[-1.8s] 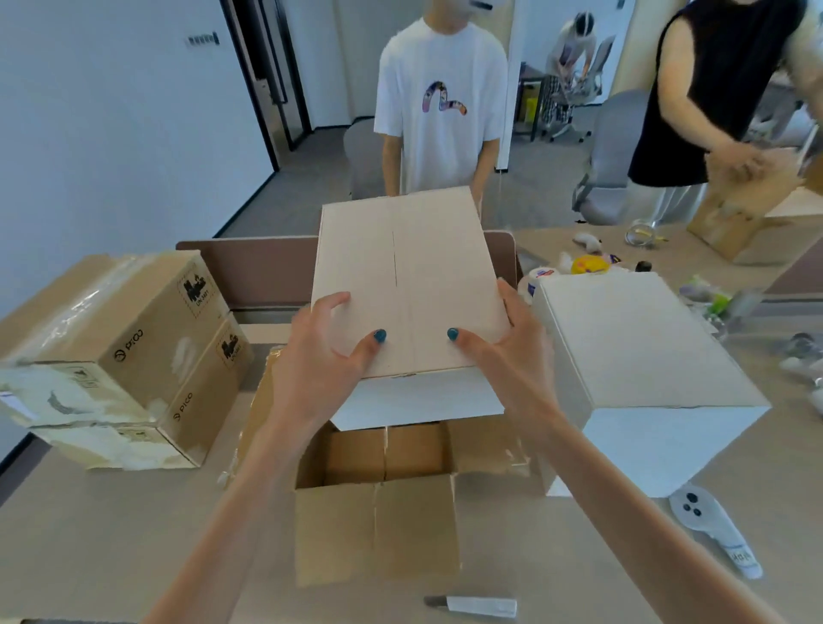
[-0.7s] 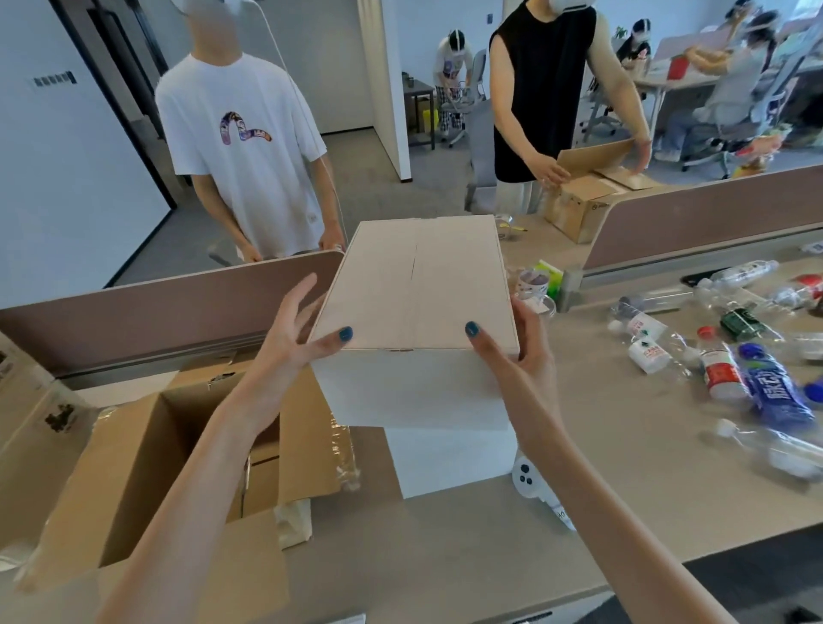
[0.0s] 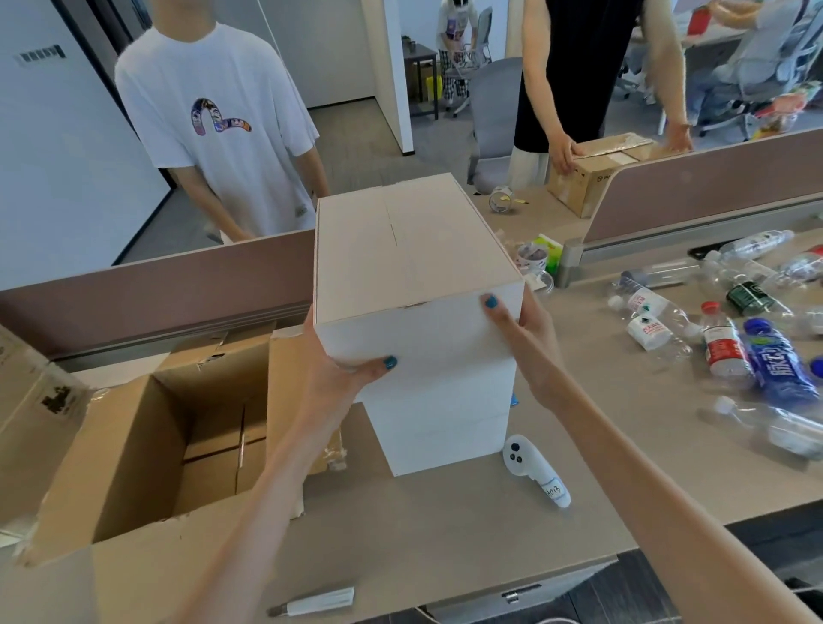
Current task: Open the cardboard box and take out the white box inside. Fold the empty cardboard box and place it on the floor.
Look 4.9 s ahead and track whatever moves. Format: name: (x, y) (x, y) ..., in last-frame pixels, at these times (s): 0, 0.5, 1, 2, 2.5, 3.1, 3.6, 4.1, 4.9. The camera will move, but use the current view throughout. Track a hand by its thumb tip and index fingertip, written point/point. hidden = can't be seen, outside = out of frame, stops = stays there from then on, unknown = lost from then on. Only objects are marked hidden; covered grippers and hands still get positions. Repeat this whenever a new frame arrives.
white box: (414, 280) (421, 276) (420, 275) (449, 263) stops
brown cardboard box: (193, 457) (193, 457) (193, 457) (193, 457) (190, 462) (139, 429) (94, 429) (84, 438) (59, 444)
left hand: (399, 366)/(353, 303) (411, 362)/(367, 317) (408, 364)/(370, 324) (304, 494)/(297, 466) (268, 475)/(257, 459) (71, 472)/(72, 444) outside/(9, 480) outside/(18, 500) outside/(17, 490)
right hand: (483, 289)/(487, 266) (492, 336)/(488, 333) (467, 371)/(493, 329) (428, 501)/(422, 462) (395, 504)/(392, 479) (282, 485)/(282, 475) (183, 457)/(205, 460) (135, 436)/(155, 419) (108, 437)/(135, 409)

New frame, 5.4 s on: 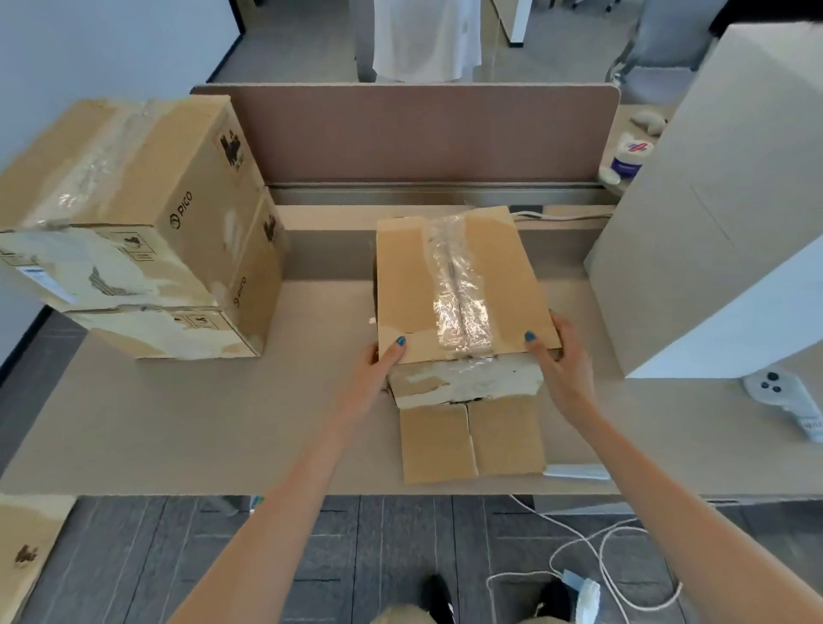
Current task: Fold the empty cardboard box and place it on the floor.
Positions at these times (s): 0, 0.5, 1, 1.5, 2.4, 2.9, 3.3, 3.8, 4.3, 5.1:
white utility knife: (575, 472) (575, 472) (575, 472) (559, 477) (506, 388) (481, 373) (480, 370) (504, 372) (496, 372) (508, 347)
left hand: (403, 343)/(405, 344) (406, 363)/(359, 339) (443, 409)/(445, 358) (450, 411)/(450, 364) (433, 362)/(438, 335) (431, 359)/(431, 343) (433, 358)/(431, 343) (436, 362)/(432, 344) (456, 370)/(430, 349) (445, 361)/(428, 346)
right hand: (530, 337)/(542, 312) (532, 357)/(542, 339) (560, 454)/(545, 424) (585, 482)/(569, 470) (528, 395)/(522, 394) (521, 406)/(495, 372) (527, 408)/(504, 366) (531, 404)/(516, 373) (543, 406)/(518, 373) (534, 365)/(521, 353)

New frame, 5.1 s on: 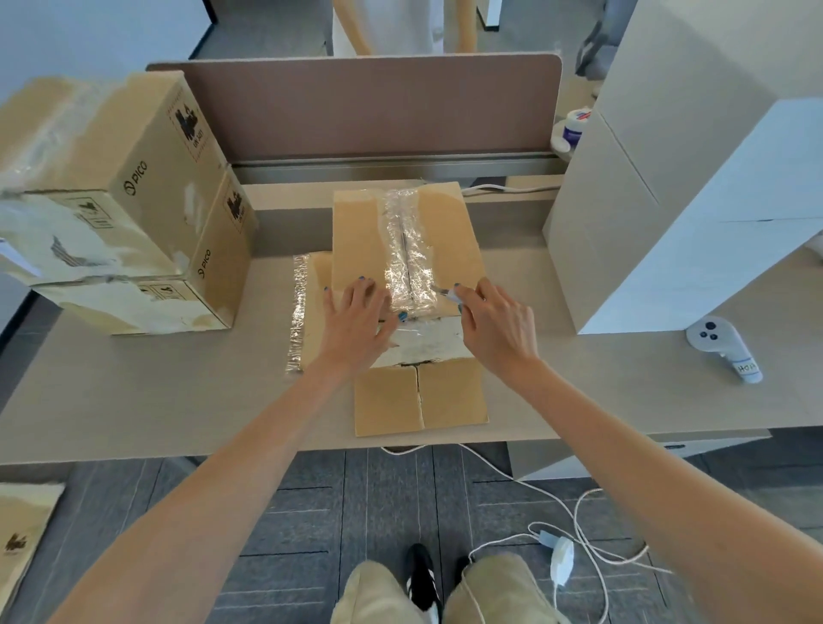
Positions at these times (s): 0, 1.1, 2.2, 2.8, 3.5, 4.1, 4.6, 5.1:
brown cardboard box: (409, 283) (405, 273) (394, 291) (390, 293) (389, 289) (397, 279) stops
white utility knife: (451, 296) (405, 179) (406, 203) (420, 206) (408, 182) (393, 187) (383, 190) (386, 206)
left hand: (393, 311)/(380, 302) (382, 193)/(371, 194) (386, 219)/(378, 209) (385, 226)/(381, 212) (374, 216)/(370, 203) (360, 193)/(359, 190) stops
right hand: (473, 309)/(462, 300) (414, 173)/(406, 174) (414, 188)/(409, 203) (430, 194)/(424, 204) (425, 177)/(419, 181) (405, 185)/(398, 187) (399, 199)/(390, 193) (396, 207)/(392, 207)

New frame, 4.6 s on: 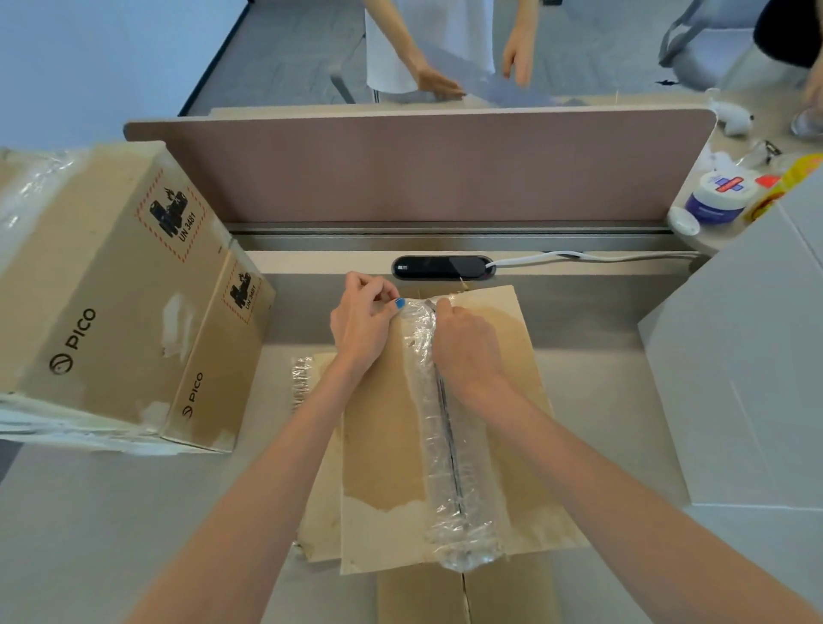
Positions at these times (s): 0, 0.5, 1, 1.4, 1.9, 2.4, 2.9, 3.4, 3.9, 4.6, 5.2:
brown cardboard box: (447, 437) (450, 435) (447, 433) (443, 446) (446, 476) (450, 482) (447, 493) (448, 511) (462, 511) (462, 511) (453, 495)
white utility knife: (435, 309) (434, 339) (442, 413) (442, 421) (452, 470) (473, 591) outside outside outside outside outside
left hand: (399, 299)/(396, 301) (397, 299)/(396, 301) (389, 304)/(400, 296) (397, 409)/(404, 382) (428, 569)/(419, 487) (428, 570)/(412, 480) (420, 580)/(408, 477) (452, 591)/(466, 541) (467, 595)/(483, 548) (435, 573)/(437, 520) (400, 547)/(390, 479)
right hand: (456, 326)/(444, 310) (452, 344)/(445, 337) (466, 407)/(455, 400) (464, 409)/(458, 401) (472, 449)/(460, 444) (495, 569)/(484, 562) (520, 604)/(504, 581) outside outside (586, 607)/(593, 572) (526, 594)/(527, 547)

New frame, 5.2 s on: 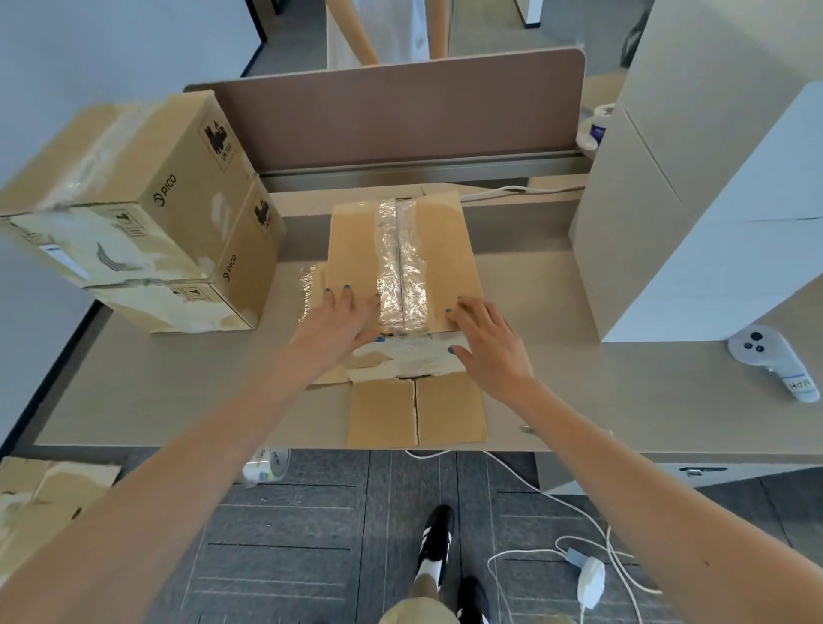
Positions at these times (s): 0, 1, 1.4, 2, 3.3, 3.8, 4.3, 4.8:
brown cardboard box: (405, 293) (384, 295) (373, 292) (391, 291) (400, 276) (403, 275) (402, 271) (394, 278)
left hand: (372, 333)/(366, 296) (286, 303)/(277, 271) (306, 319)/(292, 298) (333, 318)/(320, 294) (329, 302)/(327, 279) (366, 292)/(362, 258) (379, 263)/(380, 252) (359, 279)/(361, 295)
right hand: (454, 349)/(453, 318) (418, 305)/(441, 298) (396, 313)/(429, 262) (403, 286)/(435, 261) (473, 294)/(470, 271) (449, 278)/(451, 250) (423, 250)/(425, 246) (412, 289)/(421, 296)

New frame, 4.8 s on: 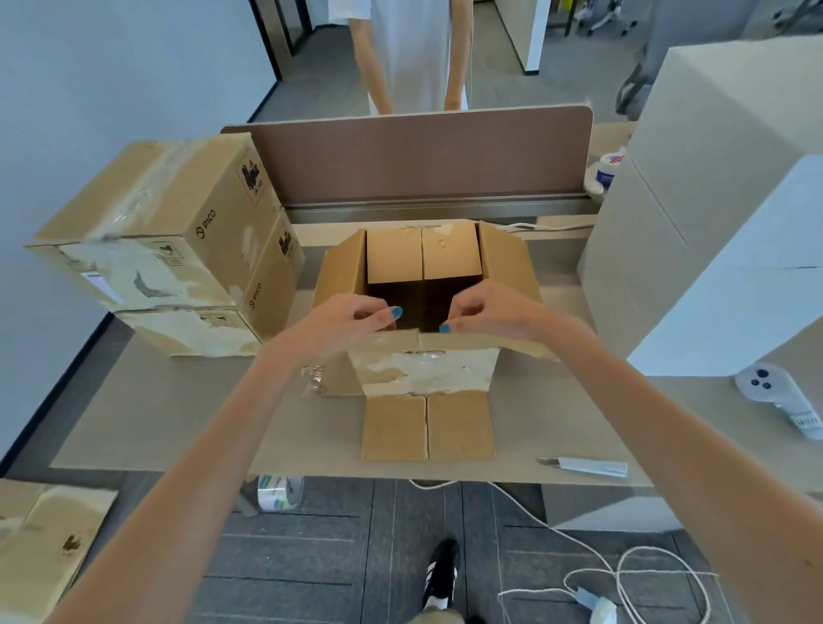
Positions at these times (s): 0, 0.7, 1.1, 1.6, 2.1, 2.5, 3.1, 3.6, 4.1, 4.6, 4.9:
brown cardboard box: (424, 315) (422, 318) (423, 318) (422, 321) (423, 318) (426, 323) (425, 296) (432, 312) (430, 312) (426, 292) (430, 262)
left hand: (392, 315)/(393, 331) (387, 378)/(395, 345) (384, 375)/(392, 354) (389, 355)/(394, 329) (406, 290)/(409, 259) (405, 282)/(412, 241) (384, 180)/(395, 162) (382, 234)/(385, 221) (347, 246)/(360, 235) (345, 208)/(352, 198) (349, 151)/(354, 129)
right hand: (442, 326)/(450, 333) (446, 367)/(447, 343) (453, 371)/(453, 354) (449, 344)/(447, 320) (451, 292)/(451, 264) (453, 278)/(444, 237) (445, 182)/(443, 157) (444, 236)/(447, 221) (414, 230)/(411, 222) (414, 198)/(411, 201) (410, 163)/(403, 161)

